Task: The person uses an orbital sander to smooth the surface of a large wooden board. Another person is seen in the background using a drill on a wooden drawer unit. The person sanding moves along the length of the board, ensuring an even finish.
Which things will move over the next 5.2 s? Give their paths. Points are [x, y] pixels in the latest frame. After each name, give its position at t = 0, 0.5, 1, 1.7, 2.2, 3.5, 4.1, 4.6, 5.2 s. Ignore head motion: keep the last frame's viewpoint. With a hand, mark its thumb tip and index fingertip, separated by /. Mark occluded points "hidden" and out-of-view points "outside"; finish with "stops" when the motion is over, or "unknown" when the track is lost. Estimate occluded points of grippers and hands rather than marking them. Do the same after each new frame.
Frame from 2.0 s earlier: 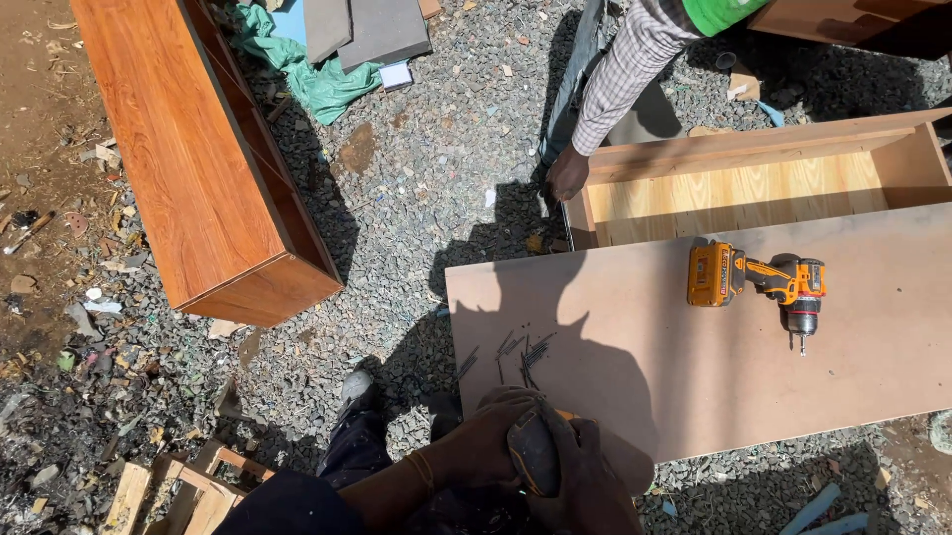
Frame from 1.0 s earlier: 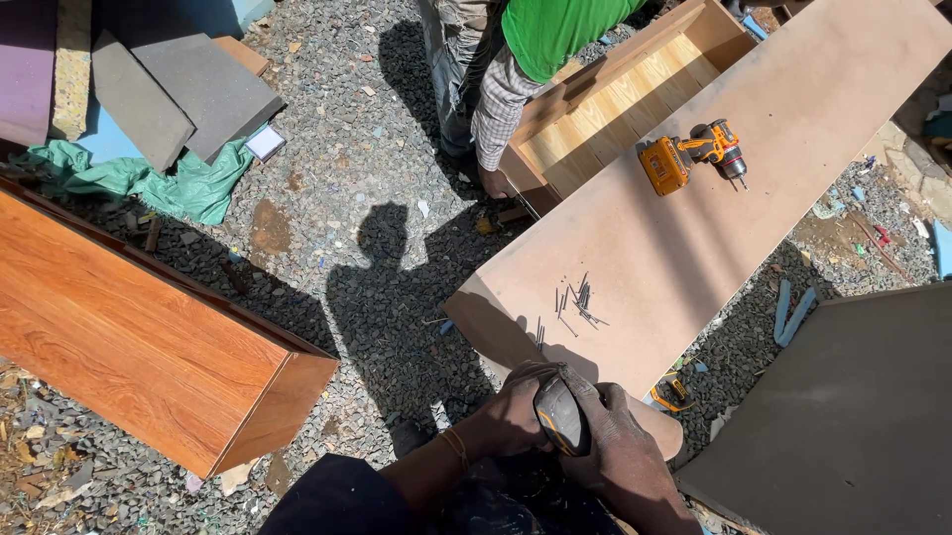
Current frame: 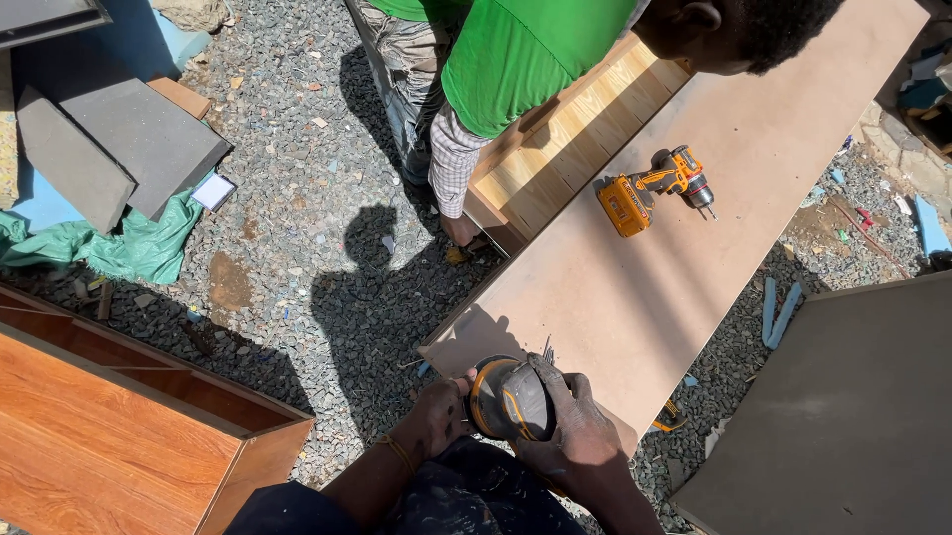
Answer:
orange and black orbital sander: [510, 400] [513, 353] [444, 304] [447, 352] [453, 338] [462, 346] [460, 343] [454, 337] [450, 340]
left hand: [466, 385]/[480, 372] [471, 326]/[483, 328] [428, 275]/[444, 279] [439, 319]/[456, 321] [441, 292]/[452, 298] [447, 314]/[454, 318] [440, 321]/[454, 321] [442, 319]/[450, 319] [449, 326]/[460, 327]
right hand: [513, 442]/[528, 362] [510, 379]/[541, 310] [414, 327]/[478, 276] [413, 373]/[488, 325] [428, 380]/[498, 330] [436, 381]/[509, 335] [434, 378]/[506, 335] [430, 374]/[503, 330] [424, 373]/[496, 332]

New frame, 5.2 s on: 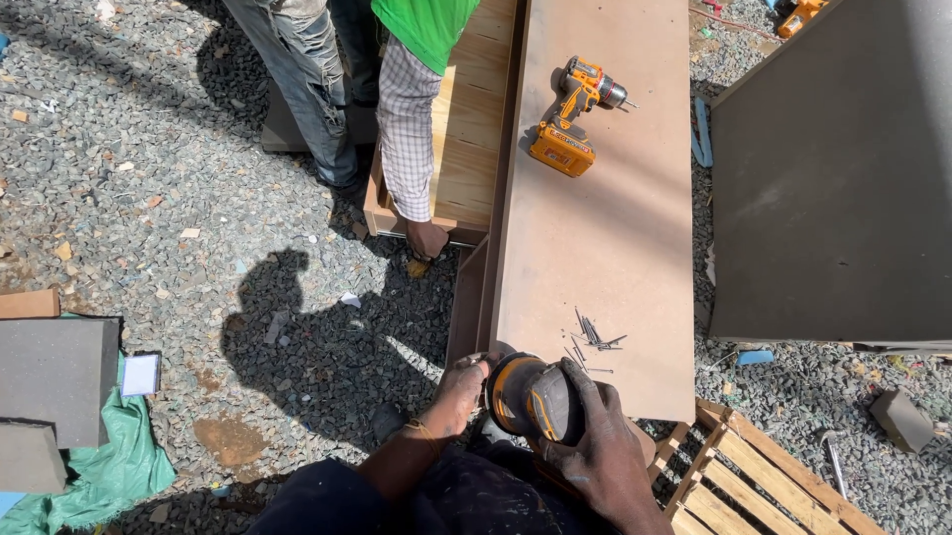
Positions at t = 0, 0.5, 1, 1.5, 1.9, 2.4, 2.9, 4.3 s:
orange and black orbital sander: [534, 398] [551, 412] [557, 405] [565, 407] [567, 418] [561, 427] [566, 433] [525, 355]
left hand: [494, 362]/[501, 354] [503, 342]/[505, 332] [505, 346]/[497, 342] [474, 321]/[481, 341] [471, 327]/[480, 352] [473, 335]/[475, 352] [481, 325]/[490, 349] [491, 313]/[499, 330]
right hand: [538, 445]/[566, 362] [543, 454]/[583, 379] [550, 440]/[594, 372] [560, 445]/[600, 375] [558, 454]/[600, 385] [558, 468]/[597, 393] [562, 475]/[602, 402] [521, 395]/[557, 332]

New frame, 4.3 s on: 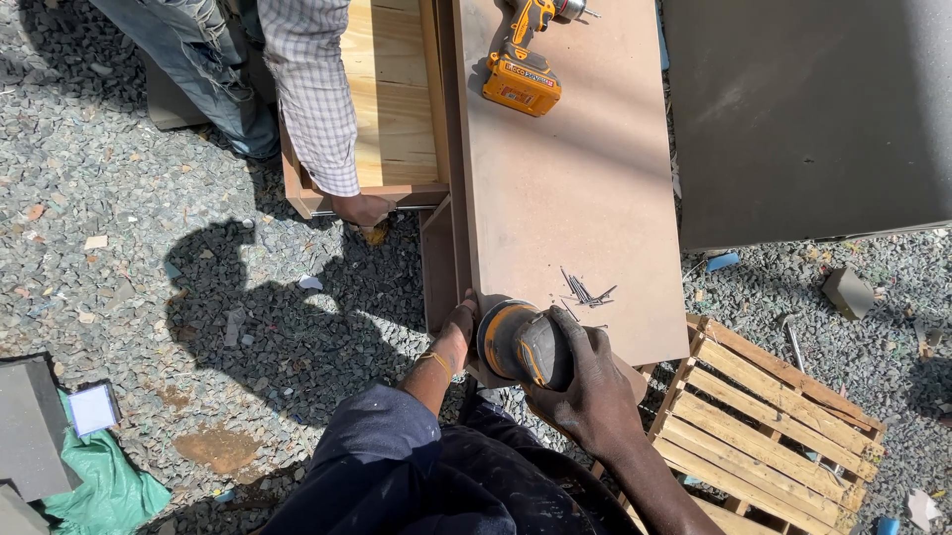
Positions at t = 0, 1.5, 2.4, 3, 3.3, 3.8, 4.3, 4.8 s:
orange and black orbital sander: [522, 345] [530, 329] [530, 329] [511, 329] [515, 325] [523, 329] [519, 336] [451, 356]
left hand: [469, 284]/[479, 296] [471, 319]/[468, 317] [472, 331]/[470, 345] [478, 314]/[476, 325] [487, 311]/[483, 318] [484, 309]/[484, 311] [484, 304]/[471, 299] [412, 339]/[412, 335]
right hand: [525, 392]/[553, 312] [523, 387]/[517, 412] [473, 397]/[467, 385] [508, 344]/[520, 276] [518, 359]/[522, 271] [524, 361]/[520, 278] [526, 375]/[520, 291] [460, 433]/[437, 350]

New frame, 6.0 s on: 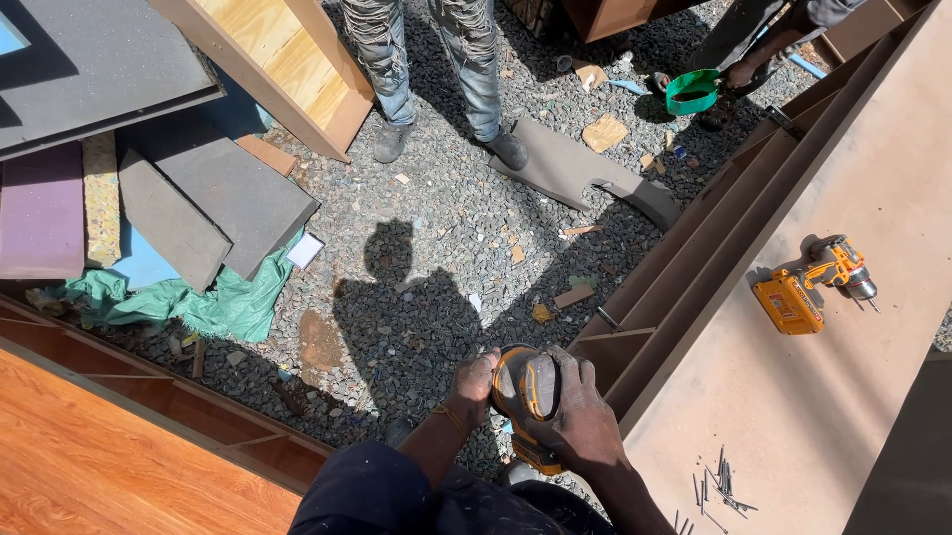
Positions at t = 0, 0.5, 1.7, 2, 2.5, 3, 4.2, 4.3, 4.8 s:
orange and black orbital sander: [527, 391] [507, 384] [460, 359] [451, 352] [452, 289] [461, 276] [503, 277] [500, 274] [470, 243]
left hand: [497, 355]/[501, 349] [475, 352]/[482, 343] [433, 333]/[442, 322] [422, 327]/[428, 319] [421, 265]/[426, 268] [426, 260]/[432, 254] [472, 257]/[479, 258] [463, 261]/[471, 255] [442, 232]/[449, 228]
right hand: [520, 421]/[550, 349] [492, 407]/[525, 344] [435, 385]/[466, 317] [428, 369]/[452, 305] [434, 296]/[461, 246] [453, 285]/[457, 224] [509, 283]/[518, 238] [500, 277]/[514, 234] [458, 232]/[492, 195]

